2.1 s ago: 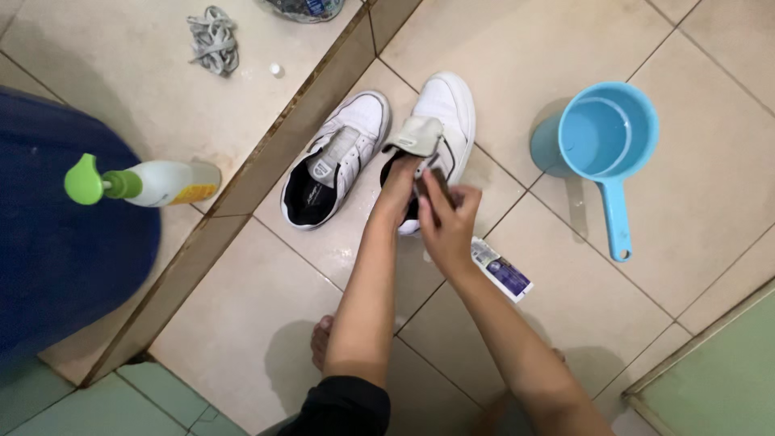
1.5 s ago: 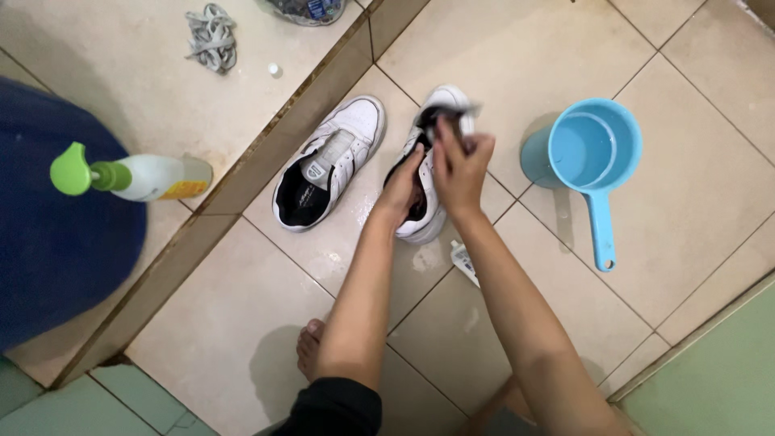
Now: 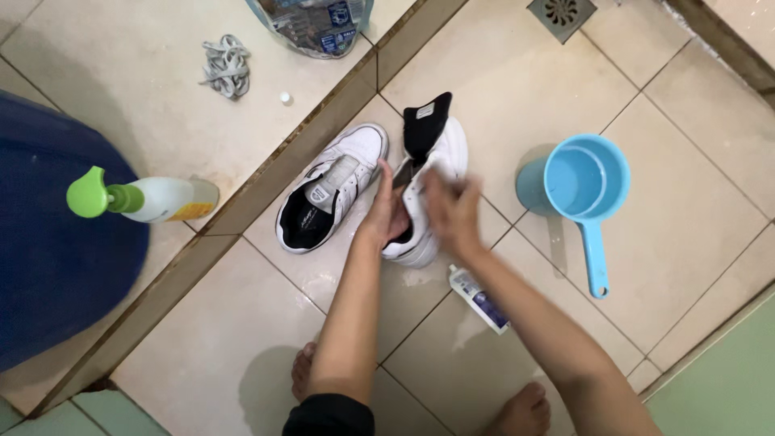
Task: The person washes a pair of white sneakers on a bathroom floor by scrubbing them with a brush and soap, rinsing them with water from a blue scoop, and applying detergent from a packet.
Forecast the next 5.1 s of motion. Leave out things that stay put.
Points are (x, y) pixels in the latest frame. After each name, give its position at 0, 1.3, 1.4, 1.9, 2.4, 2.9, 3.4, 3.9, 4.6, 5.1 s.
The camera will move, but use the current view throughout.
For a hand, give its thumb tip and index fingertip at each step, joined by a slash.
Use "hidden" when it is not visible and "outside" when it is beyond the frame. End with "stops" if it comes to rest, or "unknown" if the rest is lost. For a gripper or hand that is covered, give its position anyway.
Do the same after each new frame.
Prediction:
white sneaker with pulled-out tongue: (426, 191) (423, 188) (419, 186) (433, 184) (453, 158) (447, 159) (433, 174) (428, 170) (414, 171) (412, 173)
wooden scrub brush: (443, 185) (467, 137) (465, 142) (475, 171) (477, 201) (466, 214) (502, 176) (468, 248) (446, 157) (410, 87)
left hand: (378, 164)/(427, 167) (384, 158)/(436, 174) (383, 162)/(417, 161) (427, 251)/(430, 217) (449, 213)/(452, 186) (439, 212)/(445, 187) (410, 240)/(419, 213) (440, 199)/(419, 194) (425, 199)/(422, 197) (422, 203)/(421, 206)
right hand: (430, 187)/(434, 177) (456, 143)/(463, 118) (454, 150)/(460, 121) (483, 160)/(487, 139) (461, 209)/(481, 182) (442, 221)/(458, 191) (504, 156)/(503, 137) (458, 248)/(477, 232) (437, 166)/(446, 141) (405, 85)/(412, 70)

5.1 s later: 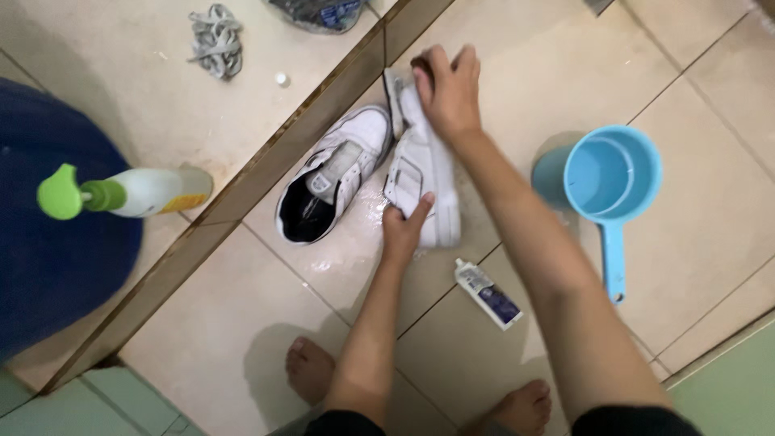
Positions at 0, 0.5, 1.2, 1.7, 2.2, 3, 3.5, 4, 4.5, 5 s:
white sneaker with pulled-out tongue: (421, 166) (421, 158) (432, 162) (433, 163) (429, 165) (430, 161) (430, 161) (438, 144) (430, 135) (422, 163)
wooden scrub brush: (423, 73) (451, 182) (500, 225) (513, 241) (513, 241) (513, 241) (513, 241) (509, 239) (505, 237) (501, 235)
white and purple toothpaste tube: (488, 294) (488, 294) (488, 294) (479, 279) (487, 250) (491, 216) (485, 200) (340, 176) (226, 137) (226, 137)
left hand: (431, 198)/(430, 200) (431, 193)/(431, 189) (438, 194)/(428, 194) (443, 195)/(411, 184) (440, 196)/(410, 182) (439, 196)/(413, 185) (441, 195)/(412, 182) (434, 199)/(393, 178) (429, 194)/(407, 188) (430, 195)/(405, 181)
right hand: (418, 69)/(426, 53) (432, 191)/(440, 170) (490, 233)/(501, 214) (468, 288)/(485, 271) (466, 225)/(460, 222) (470, 182)/(466, 193) (467, 186)/(468, 200) (317, 163)/(312, 143) (221, 109)/(222, 76) (499, 264)/(507, 221)

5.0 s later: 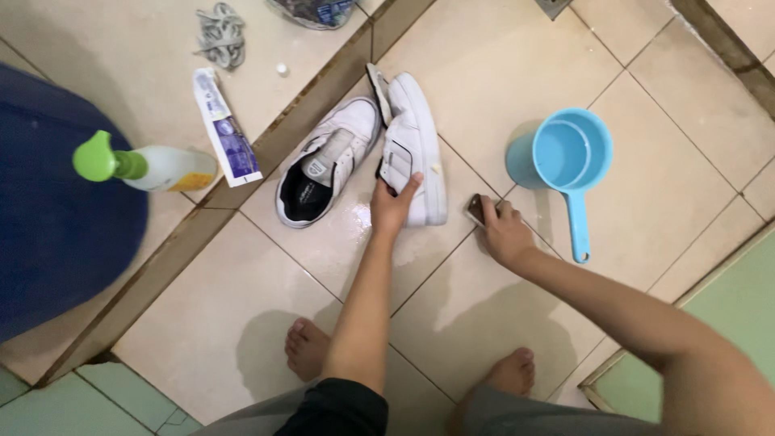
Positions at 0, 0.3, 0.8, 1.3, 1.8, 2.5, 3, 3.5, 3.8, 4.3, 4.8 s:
wooden scrub brush: (484, 213) (462, 171) (440, 118) (438, 107) (424, 86) (435, 126) (431, 109) (430, 127) (434, 134) (443, 171) (446, 198)
right hand: (483, 240)/(489, 201) (457, 181)/(476, 143) (430, 131)/(437, 97) (425, 123)/(431, 92) (414, 101)/(421, 72) (427, 141)/(434, 112) (419, 125)/(426, 93) (422, 150)/(430, 117) (425, 145)/(432, 123) (439, 186)/(442, 155) (443, 216)/(442, 180)

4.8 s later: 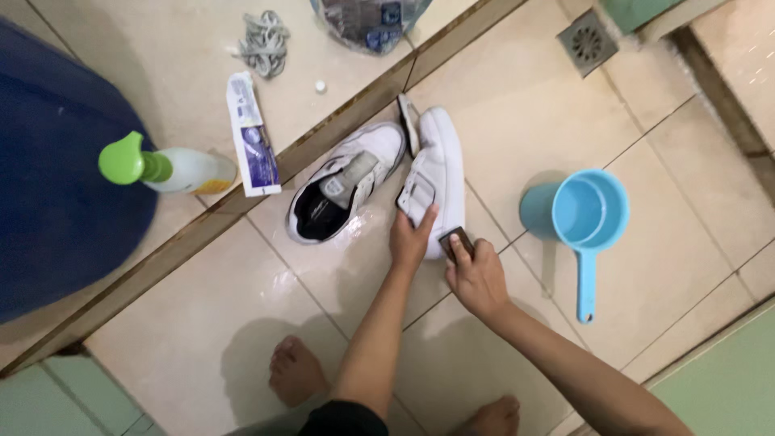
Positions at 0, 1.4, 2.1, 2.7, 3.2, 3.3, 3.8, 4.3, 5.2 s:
white sneaker with pulled-out tongue: (434, 182) (434, 190) (437, 190) (439, 193) (435, 191) (434, 176) (476, 165) (509, 135) (505, 183)
wooden scrub brush: (458, 247) (442, 114) (436, 99) (441, 105) (448, 111) (451, 89) (532, 204) (553, 243) (572, 233)
left hand: (437, 208)/(417, 199) (437, 209)/(417, 198) (439, 210)/(416, 203) (439, 212)/(417, 198) (436, 206)/(424, 197) (435, 207)/(430, 206) (489, 174)/(481, 150) (528, 172)/(505, 179) (512, 184)/(502, 168)
right hand: (451, 262)/(455, 228) (434, 128)/(440, 103) (429, 106)/(437, 85) (434, 117)/(439, 89) (438, 128)/(450, 101) (442, 104)/(456, 79) (514, 227)/(542, 193) (530, 252)/(560, 223) (542, 245)/(589, 227)

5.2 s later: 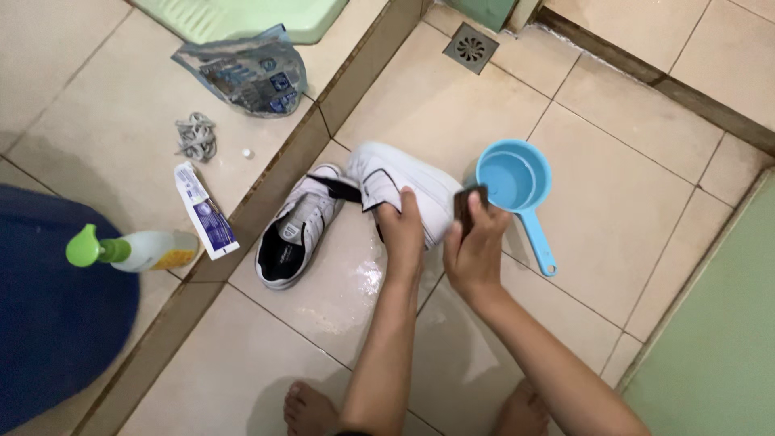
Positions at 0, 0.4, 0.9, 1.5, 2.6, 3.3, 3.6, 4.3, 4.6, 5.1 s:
white sneaker with pulled-out tongue: (403, 188) (382, 179) (381, 175) (386, 162) (392, 207) (370, 200) (381, 239) (397, 236) (401, 250) (398, 253)
wooden scrub brush: (469, 208) (472, 180) (454, 229) (465, 190) (426, 219) (401, 209) (434, 209) (432, 253) (380, 181) (384, 199)
left hand: (405, 186)/(400, 177) (391, 184)/(401, 194) (405, 191)/(422, 206) (432, 200)/(435, 224) (350, 225)/(383, 196) (379, 231)/(343, 220) (359, 240)/(352, 229) (382, 205)/(362, 221) (377, 209)/(372, 226) (378, 213)/(374, 221)
right hand: (452, 228)/(476, 198) (451, 209)/(479, 183) (446, 236)/(470, 212) (459, 197)/(481, 173) (441, 213)/(439, 198) (409, 200)/(408, 187) (444, 204)/(444, 183) (430, 272)/(429, 246) (377, 192)/(376, 170) (384, 218)/(375, 195)

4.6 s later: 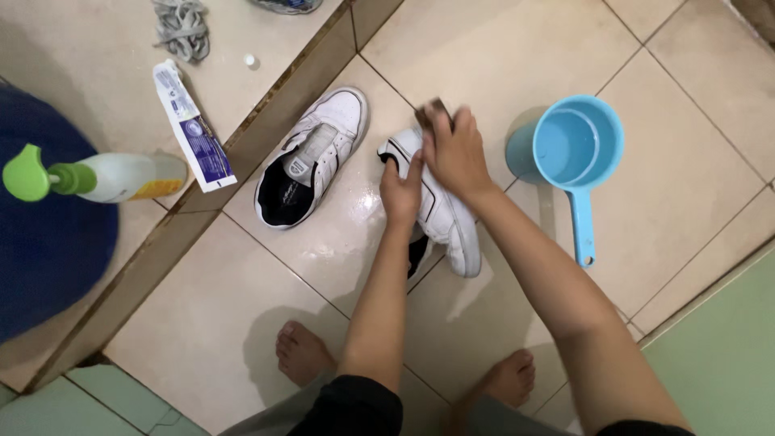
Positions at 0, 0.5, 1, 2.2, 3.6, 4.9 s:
wooden scrub brush: (434, 120) (434, 144) (465, 223) (455, 196) (467, 229) (456, 213)
left hand: (420, 152)/(409, 169) (420, 157)/(412, 163) (419, 157)/(407, 164) (415, 165)/(413, 175) stops
right hand: (426, 133)/(430, 105) (428, 166)/(424, 138) (461, 244)/(453, 215) (447, 210)/(440, 184) (465, 257)/(456, 228) (452, 233)/(447, 207)

